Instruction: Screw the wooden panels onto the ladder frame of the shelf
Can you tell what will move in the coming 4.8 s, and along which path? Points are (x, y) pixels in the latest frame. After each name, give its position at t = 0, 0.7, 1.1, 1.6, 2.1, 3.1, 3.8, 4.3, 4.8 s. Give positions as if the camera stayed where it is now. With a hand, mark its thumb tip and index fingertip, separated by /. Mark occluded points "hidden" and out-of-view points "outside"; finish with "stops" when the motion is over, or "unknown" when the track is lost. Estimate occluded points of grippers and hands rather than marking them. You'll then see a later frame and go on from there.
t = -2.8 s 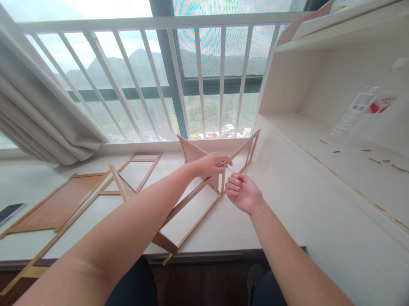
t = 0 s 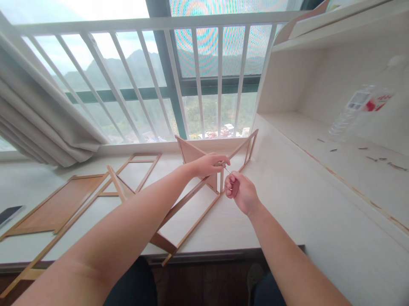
right hand: (231, 172)/(235, 182) (234, 172)/(233, 180) (233, 173)/(230, 177) (235, 171)/(230, 175) (234, 170)/(231, 178) (233, 171)/(234, 174) (231, 170)/(233, 177) (232, 171)/(231, 179) (233, 171)/(231, 179)

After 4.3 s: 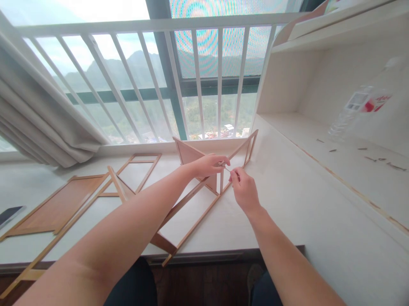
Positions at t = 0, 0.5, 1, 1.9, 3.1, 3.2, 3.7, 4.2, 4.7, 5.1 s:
small metal screwdriver: (228, 170) (228, 170) (229, 170) (227, 170) (229, 170) (228, 170) (236, 169) (233, 170) (235, 172) (237, 169)
right hand: (232, 172)/(231, 179) (233, 171)/(231, 179) (234, 170)/(233, 177) (233, 171)/(231, 178) (234, 170)/(232, 177) (234, 170)/(232, 177) (237, 172)/(237, 179) (239, 172)/(238, 178) (241, 171)/(240, 179) (245, 171)/(243, 178)

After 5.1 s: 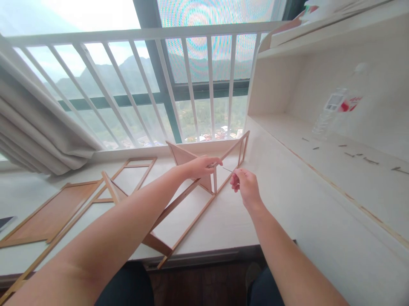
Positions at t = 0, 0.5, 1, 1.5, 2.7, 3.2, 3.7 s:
small metal screwdriver: (228, 170) (247, 167) hidden hidden hidden hidden outside
left hand: (214, 170)/(222, 165) (218, 192)/(218, 176) (187, 238)/(191, 218) (162, 236)/(176, 226) unknown
right hand: (235, 171)/(234, 178) (254, 171)/(251, 177) (244, 186)/(242, 193) (242, 199)/(241, 205) outside outside outside

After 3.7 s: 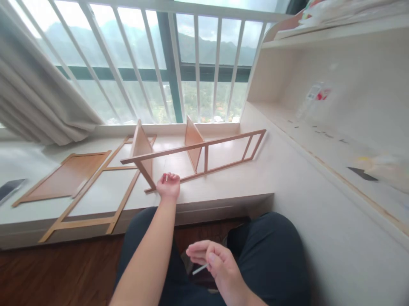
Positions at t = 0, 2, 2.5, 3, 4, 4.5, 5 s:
right hand: (207, 252)/(198, 262) (339, 127)/(340, 125) unknown

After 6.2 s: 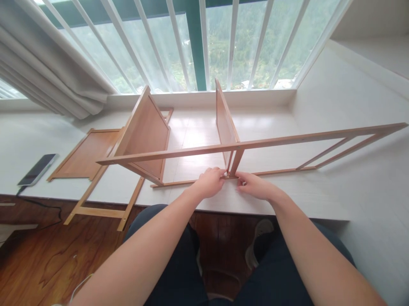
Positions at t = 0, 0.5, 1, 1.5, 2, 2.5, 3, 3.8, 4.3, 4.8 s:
left hand: (222, 180)/(229, 175) (222, 181)/(228, 177) (223, 182)/(228, 178) (222, 182)/(226, 179) (222, 182)/(224, 180) (228, 176)/(222, 172) stops
right hand: (240, 188)/(235, 185) (243, 196)/(233, 180) (244, 201)/(235, 179) (242, 203)/(234, 180) (239, 201)/(232, 181) (234, 199)/(230, 180) (230, 192)/(230, 177) (229, 190)/(229, 183) (230, 189)/(230, 183) (233, 192)/(231, 185)

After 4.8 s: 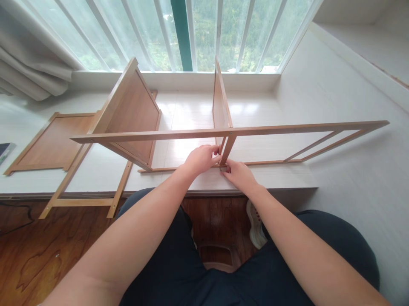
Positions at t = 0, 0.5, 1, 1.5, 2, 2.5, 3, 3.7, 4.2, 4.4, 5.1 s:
wooden ladder frame with attached shelf panels: (224, 139) (225, 139) (226, 139) (225, 139) (225, 139) (225, 138) (223, 136) (224, 155) (224, 156) (224, 157) (225, 159)
left hand: (221, 157)/(221, 157) (221, 157)/(220, 158) (221, 157)/(218, 159) (221, 157)/(221, 157) (220, 157)/(221, 157) (218, 159)/(217, 156) (214, 169)/(219, 158) (211, 187)/(218, 176) stops
right hand: (224, 172)/(221, 166) (221, 171)/(221, 165) (222, 170)/(221, 165) (222, 170)/(222, 165) (223, 171)/(221, 164) (237, 172)/(229, 162) (235, 174)/(231, 164) (236, 193)/(232, 183) (234, 194)/(230, 180) (227, 194)/(224, 180) (223, 192)/(222, 186)

